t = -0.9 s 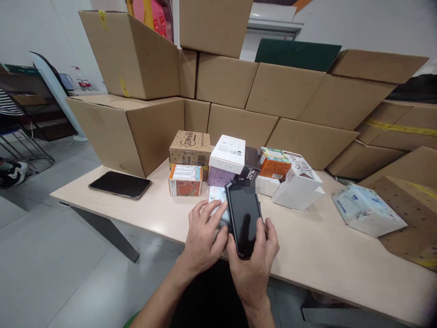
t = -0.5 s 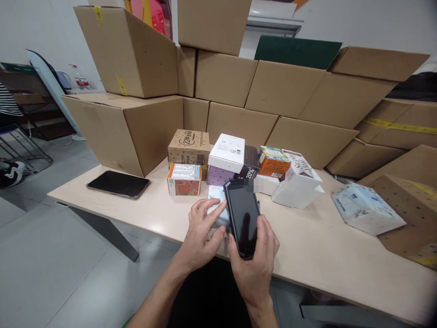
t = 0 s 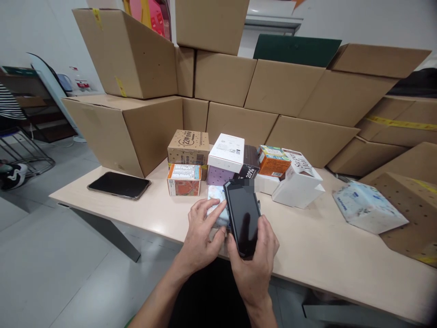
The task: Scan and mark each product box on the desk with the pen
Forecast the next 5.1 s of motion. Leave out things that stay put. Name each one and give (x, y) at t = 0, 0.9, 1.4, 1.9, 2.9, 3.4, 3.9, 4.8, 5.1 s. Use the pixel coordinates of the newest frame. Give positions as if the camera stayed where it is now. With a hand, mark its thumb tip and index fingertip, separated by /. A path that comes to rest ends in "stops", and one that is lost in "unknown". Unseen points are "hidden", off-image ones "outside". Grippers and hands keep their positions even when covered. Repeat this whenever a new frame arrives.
black handheld scanner: (243, 216) (290, 235) (295, 237) stops
light blue tissue pack: (219, 205) (234, 207) (233, 216) (387, 197) (331, 201) stops
light blue tissue pack: (369, 208) (369, 208) (369, 208) (369, 207) (369, 206) (336, 194) (227, 207) stops
left hand: (221, 227)/(227, 203) (213, 215)/(216, 202) (205, 212)/(211, 206) (204, 215)/(202, 199) (212, 216)/(212, 205) (203, 213)/(202, 200) unknown
right hand: (231, 233)/(262, 217) (279, 244)/(304, 232) (248, 234)/(257, 201) (351, 214)/(434, 217) (360, 207)/(392, 211) (332, 231)/(381, 218) (250, 216)/(255, 197) (245, 225)/(250, 203) (244, 228)/(246, 207)

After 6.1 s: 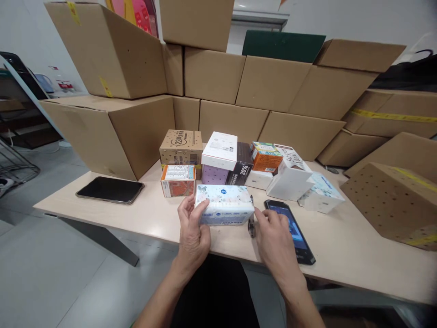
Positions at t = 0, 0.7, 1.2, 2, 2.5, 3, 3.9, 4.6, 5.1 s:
black handheld scanner: (291, 231) (291, 231) (291, 231) (291, 231) (291, 231) (291, 231) (287, 231) (278, 227) (233, 215)
light blue tissue pack: (224, 204) (224, 205) (224, 204) (220, 204) (219, 204) (223, 204) (223, 204) (223, 204) (208, 204)
black and clear pen: (252, 219) (305, 227) (280, 195) (259, 184) (256, 184) (282, 211) (247, 227) stops
left hand: (200, 226)/(208, 202) (204, 223)/(210, 202) (213, 218)/(214, 203) (212, 219)/(214, 203) stops
right hand: (262, 222)/(251, 210) (284, 213)/(287, 212) (256, 182)/(253, 185) (236, 183)/(236, 190) (236, 184)/(235, 191) (266, 202)/(262, 192) (279, 239)/(303, 223) (265, 243)/(297, 224) (223, 232)/(249, 213)

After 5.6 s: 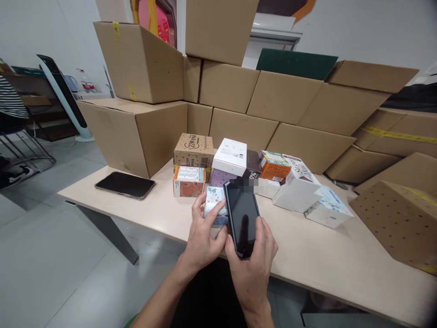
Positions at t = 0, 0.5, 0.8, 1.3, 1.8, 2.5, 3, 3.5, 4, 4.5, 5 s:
black handheld scanner: (243, 217) (242, 216) (243, 216) (266, 223) (292, 239) (301, 242) stops
light blue tissue pack: (217, 206) (217, 206) (217, 206) (228, 207) (232, 208) (230, 218) (290, 201) (344, 187) stops
dotted cardboard box with yellow tape: (399, 224) (399, 224) (399, 224) (399, 224) (399, 224) (399, 224) (399, 224) (399, 224) (431, 227) (314, 226) (207, 226)
left hand: (220, 225)/(224, 201) (220, 225)/(224, 200) (219, 225)/(224, 201) (219, 223)/(223, 201) (221, 219)/(224, 204) (210, 220)/(214, 212) (212, 217)/(207, 199) (215, 217)/(212, 200) (219, 218)/(218, 205) (216, 219)/(217, 207) (122, 238)/(148, 210)
right hand: (230, 234)/(259, 218) (230, 236)/(258, 218) (230, 235)/(258, 218) (251, 241)/(288, 226) (283, 249)/(306, 238) (240, 239)/(254, 206) unknown

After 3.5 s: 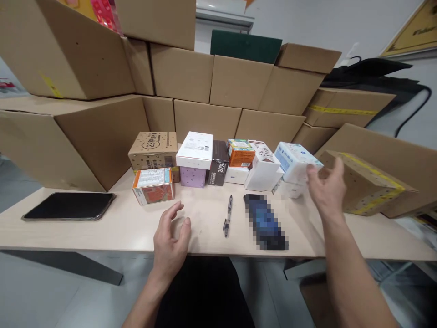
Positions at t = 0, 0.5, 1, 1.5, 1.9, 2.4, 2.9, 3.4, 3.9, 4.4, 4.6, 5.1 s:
black and clear pen: (228, 216) (228, 216) (228, 216) hidden hidden hidden hidden hidden hidden (265, 225) (284, 247) (286, 284)
dotted cardboard box with yellow tape: (365, 184) (357, 183) (275, 206) (175, 234) (182, 228) (190, 223) (183, 215) (186, 205) (183, 204) (184, 206) (202, 206) (207, 233)
left hand: (187, 219)/(180, 203) (190, 220)/(188, 206) (187, 221)/(186, 209) (54, 285)/(94, 237) (118, 269)/(126, 246) (117, 257)/(132, 230) (134, 256)/(125, 229) (150, 242)/(130, 222) (145, 241)/(123, 219) (124, 231)/(117, 206) (130, 242)/(134, 220) (147, 265)/(138, 262)
right hand: (315, 169)/(348, 159) (348, 187)/(399, 185) unknown

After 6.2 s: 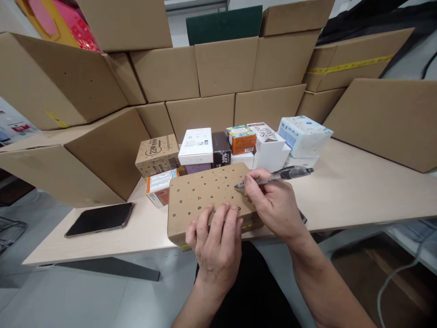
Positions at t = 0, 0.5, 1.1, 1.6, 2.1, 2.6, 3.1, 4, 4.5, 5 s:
black handheld scanner: (302, 218) (302, 218) (302, 218) (302, 218) (280, 200) (285, 204) hidden (261, 238) (255, 229) (271, 223)
black and clear pen: (274, 177) (265, 176) (304, 173) (296, 178) (294, 190) stops
dotted cardboard box with yellow tape: (212, 202) (210, 202) (214, 202) (215, 203) (217, 203) (218, 204) (207, 209) (204, 208) (204, 208) (209, 207)
left hand: (237, 218)/(236, 207) (236, 219)/(235, 207) (234, 219)/(235, 207) (233, 219)/(234, 207) (234, 219)/(234, 208) (234, 218)/(235, 208) (228, 224)/(224, 202) stops
right hand: (246, 176)/(245, 188) (240, 178)/(243, 194) (271, 168)/(263, 175) (291, 187)/(300, 188) (272, 209)/(284, 191) (274, 209)/(289, 193) (251, 242)/(278, 214) (244, 239)/(267, 210) (244, 239)/(267, 210) (257, 237)/(288, 208)

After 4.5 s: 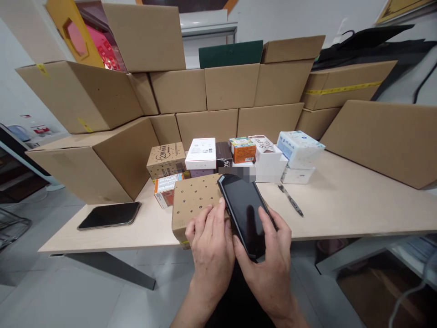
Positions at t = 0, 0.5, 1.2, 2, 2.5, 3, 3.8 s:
black handheld scanner: (245, 213) (258, 211) (266, 207) stops
dotted cardboard box with yellow tape: (206, 206) (211, 206) (213, 211) (209, 211) (198, 209) outside (350, 158)
left hand: (224, 222)/(227, 200) (224, 219)/(226, 199) (215, 247)/(204, 219) (194, 239)/(170, 216) (173, 239)/(127, 220) (219, 219)/(208, 197) (223, 219)/(222, 207)
right hand: (240, 235)/(261, 209) (251, 233)/(278, 207) (261, 220)/(270, 202) (249, 244)/(241, 222) (253, 243)/(251, 244) (402, 176)/outside (292, 151)/(311, 141)

